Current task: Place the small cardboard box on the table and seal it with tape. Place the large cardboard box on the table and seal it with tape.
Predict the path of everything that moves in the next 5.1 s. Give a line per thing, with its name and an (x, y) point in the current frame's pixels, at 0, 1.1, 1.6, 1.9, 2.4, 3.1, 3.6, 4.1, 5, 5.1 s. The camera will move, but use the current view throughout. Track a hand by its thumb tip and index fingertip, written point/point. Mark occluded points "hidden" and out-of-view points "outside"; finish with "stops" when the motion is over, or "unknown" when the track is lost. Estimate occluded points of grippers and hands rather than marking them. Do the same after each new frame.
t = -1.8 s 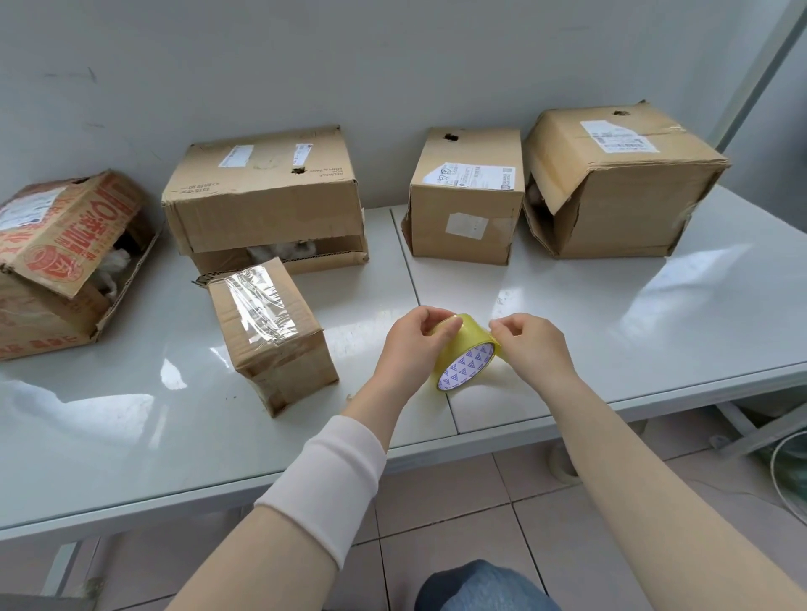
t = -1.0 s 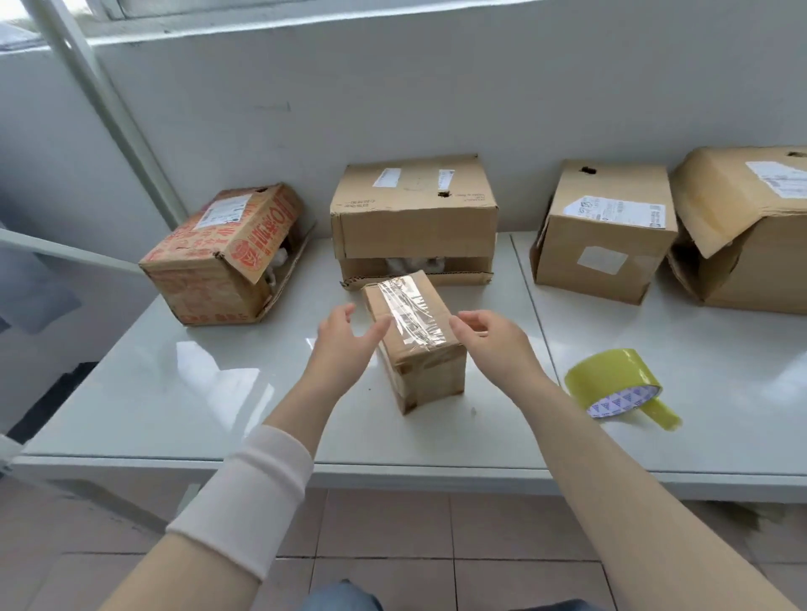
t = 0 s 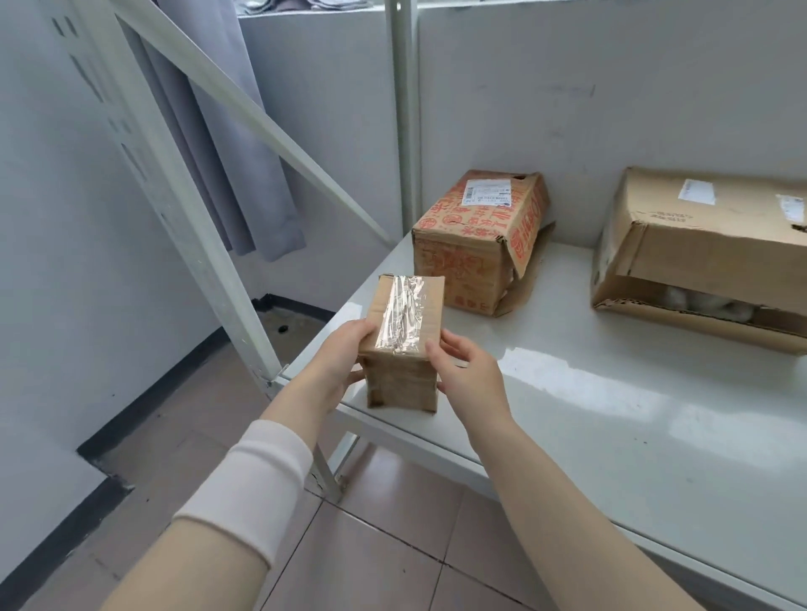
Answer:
small taped cardboard box: (403, 340) (352, 314) stops
large brown cardboard box with two labels: (712, 258) (712, 258) (712, 258) (737, 251) (753, 331) (763, 366) (792, 410) outside outside outside
left hand: (376, 322)/(392, 328) (639, 254)/(621, 234) (605, 214)/(591, 201) (640, 202)/(643, 218) (629, 279)/(608, 285) (605, 268)/(585, 282) (647, 353)/(672, 364) outside/(772, 229) outside/(760, 260) outside/(762, 261)
right hand: (425, 338)/(434, 326) (800, 313)/outside outside outside outside outside outside outside outside outside

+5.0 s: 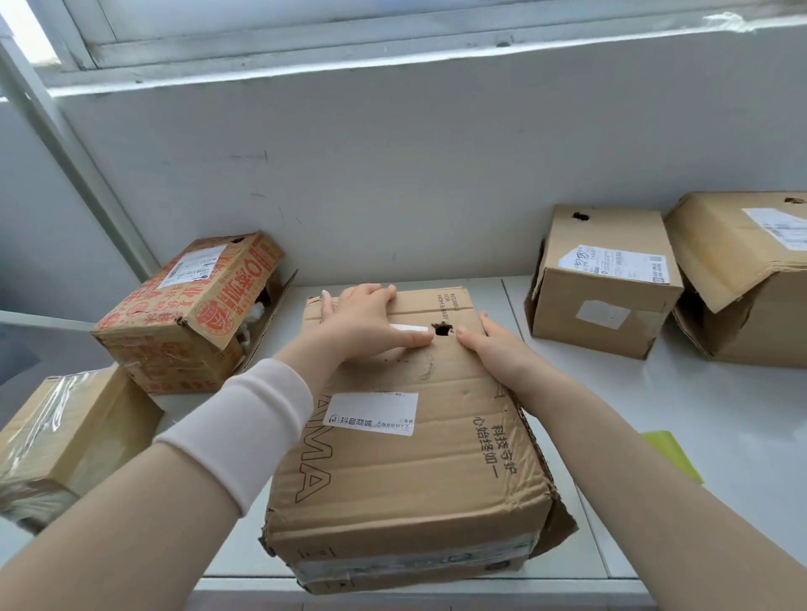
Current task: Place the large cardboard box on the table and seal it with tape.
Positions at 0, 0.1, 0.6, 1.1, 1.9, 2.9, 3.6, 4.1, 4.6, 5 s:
roll of yellowish clear tape: (671, 456) (671, 456) (671, 456) (662, 484) (713, 491) (528, 414) (507, 389) (506, 389) (492, 365) (473, 341)
yellow utility knife: (681, 507) (681, 507) (681, 507) (699, 504) (725, 409) (538, 315) (572, 439) (600, 472) stops
left hand: (432, 331)/(394, 284) (433, 330)/(395, 284) (587, 351)/(568, 310) (659, 464)/(634, 438) (705, 421)/(700, 415) (550, 333)/(527, 359) (490, 299)/(476, 308) (500, 305)/(497, 289) (475, 236)/(471, 242) (452, 215)/(449, 220)
right hand: (454, 324)/(466, 306) (457, 325)/(468, 308) (641, 350)/(627, 343) (686, 469)/(692, 511) (702, 410)/(693, 386) (554, 317)/(550, 328) (597, 428)/(590, 434) (581, 393)/(553, 393) (498, 342)/(492, 384) (453, 378)/(455, 355)

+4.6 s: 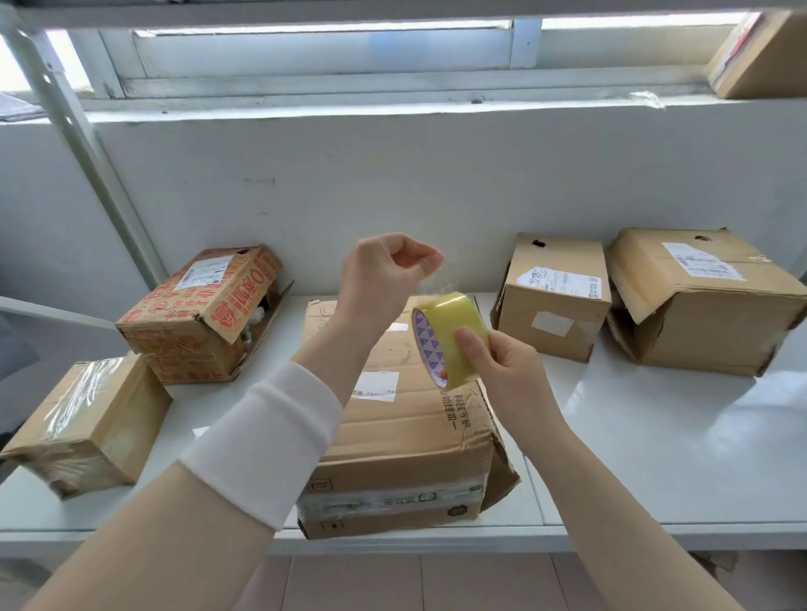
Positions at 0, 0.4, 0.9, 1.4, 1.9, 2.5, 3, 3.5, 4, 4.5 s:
roll of yellowish clear tape: (450, 340) (439, 325) (429, 354) (439, 360) (431, 348) (434, 349) (433, 345) (450, 368) (460, 405) (467, 469)
left hand: (443, 254)/(440, 257) (427, 238)/(424, 242) (411, 201)/(406, 200) (407, 182)/(405, 186) (415, 270)/(410, 273) (418, 292)/(407, 298) (420, 287)/(417, 296) (422, 291)/(415, 299) (422, 292)/(415, 299) (419, 289)/(416, 292)
right hand: (457, 327)/(452, 357) (425, 354)/(427, 339) (416, 378)/(419, 364) (430, 342)/(421, 339) (423, 317)/(403, 336) (420, 314)/(405, 336) (423, 321)/(415, 334) (450, 352)/(444, 359) (456, 399)/(448, 389) (470, 436)/(454, 440)

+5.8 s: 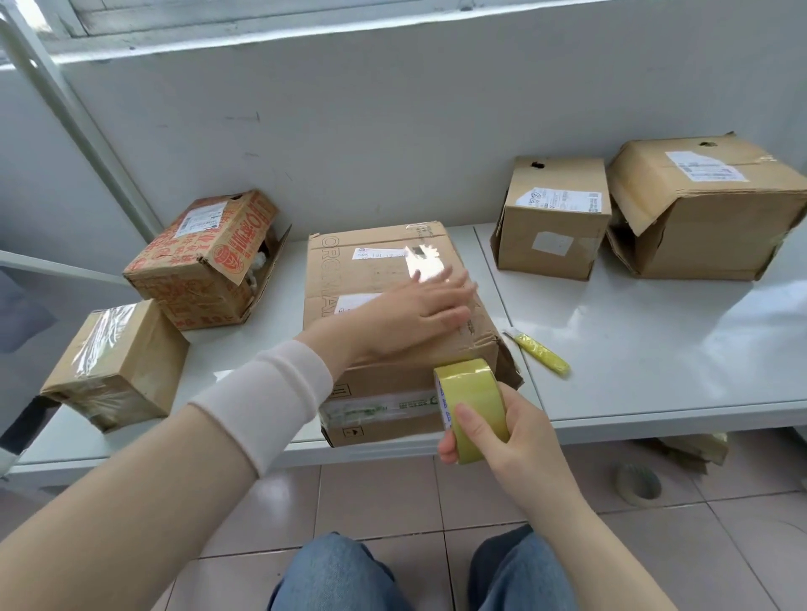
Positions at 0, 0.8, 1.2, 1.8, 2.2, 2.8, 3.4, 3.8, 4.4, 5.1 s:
large brown cardboard box with two labels: (401, 330) (390, 296) (381, 293) stops
roll of yellowish clear tape: (470, 409) (453, 388) (441, 385) (446, 382) (446, 384) (450, 386) (455, 411) (455, 393) (450, 316) (400, 205)
yellow utility knife: (538, 352) (538, 352) (538, 352) (530, 346) (536, 341) (464, 319) (475, 318) (534, 364) stops
left hand: (461, 308)/(473, 281) (439, 289)/(450, 262) (397, 345)/(394, 346) (429, 341)/(429, 350) (430, 342)/(434, 351) (428, 335)/(433, 355) (430, 360)/(435, 383) (443, 340)/(449, 355) (435, 256)/(438, 270) (392, 149)/(388, 154)
right hand: (452, 401)/(447, 398) (432, 356)/(438, 374) (436, 361)/(423, 373) (539, 343)/(551, 332) (551, 348)/(549, 341) (468, 317)/(462, 315) (475, 319)/(471, 317) (537, 360)/(539, 359) (445, 342)/(449, 353) (388, 227)/(393, 227)

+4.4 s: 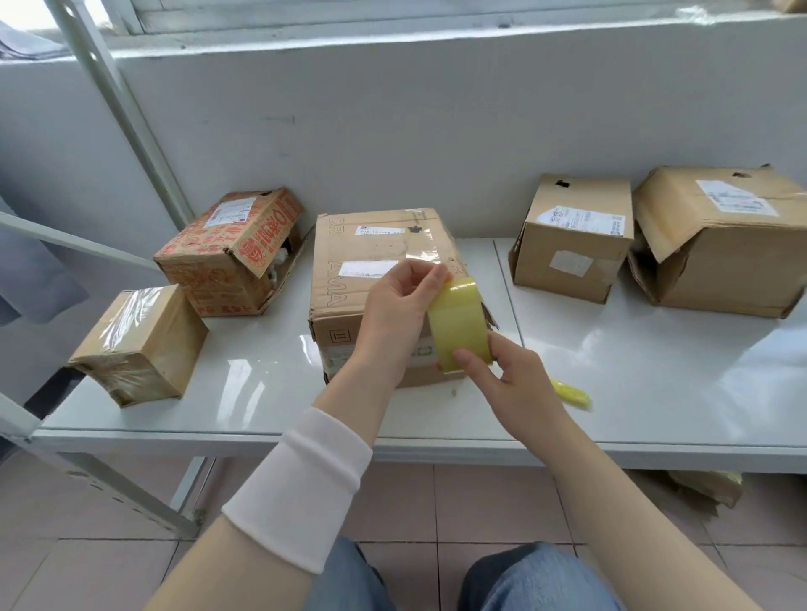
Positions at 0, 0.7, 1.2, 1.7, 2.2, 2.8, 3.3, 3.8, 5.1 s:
roll of yellowish clear tape: (459, 325) (420, 213) (427, 198) (423, 216) (419, 217) (416, 217) (422, 218) (422, 219) (447, 265)
left hand: (449, 265)/(451, 279) (417, 159)/(413, 163) (416, 105)/(412, 102) (406, 99)/(404, 103) (417, 194)/(412, 199) (411, 181)/(408, 188) (415, 203)/(409, 207) (414, 210)/(398, 215) (428, 207)/(420, 215)
right hand: (451, 350)/(455, 361) (406, 234)/(411, 234) (417, 213)/(412, 212) (426, 214)/(412, 215) (415, 200)/(404, 206) (411, 202)/(402, 206) (415, 198)/(407, 204) (416, 196)/(408, 207) (445, 251)/(435, 261)

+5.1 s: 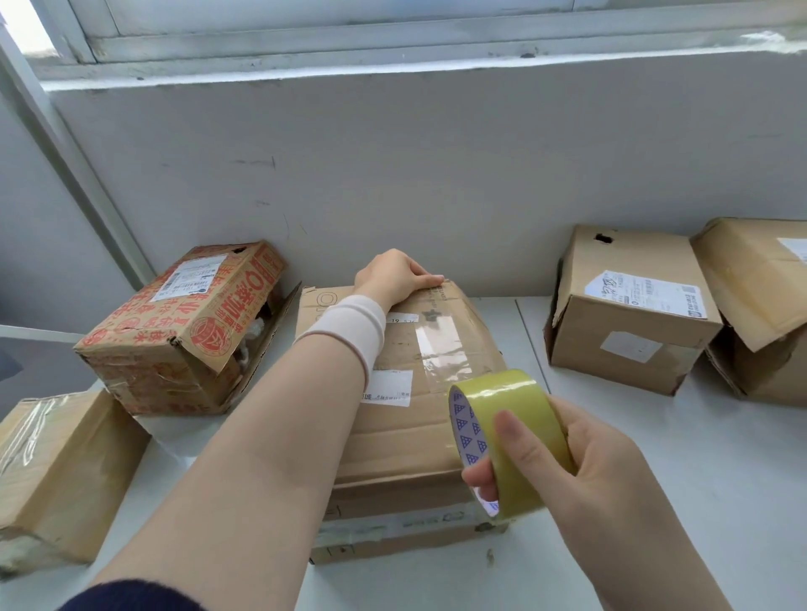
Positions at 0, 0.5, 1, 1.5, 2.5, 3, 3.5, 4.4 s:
large brown cardboard box with two labels: (406, 418) (406, 418) (406, 411) (410, 412) (419, 332) (410, 323) (401, 319) (414, 397)
roll of yellowish clear tape: (509, 445) (503, 456) (518, 566) (519, 583) (492, 196) (497, 283) (489, 235) (488, 238)
left hand: (443, 274)/(431, 282) (457, 311)/(466, 306) (454, 323)/(465, 304) (397, 520)/(402, 420) (407, 223)/(402, 203) (407, 200)/(405, 179) (395, 345)/(395, 227) (446, 340)/(431, 254)
right hand: (513, 435)/(479, 415) (486, 468)/(467, 464) (501, 559)/(486, 542) (488, 601)/(485, 579) (489, 178)/(467, 198) (494, 287)/(461, 280) (483, 239)/(457, 250) (480, 219)/(469, 229)

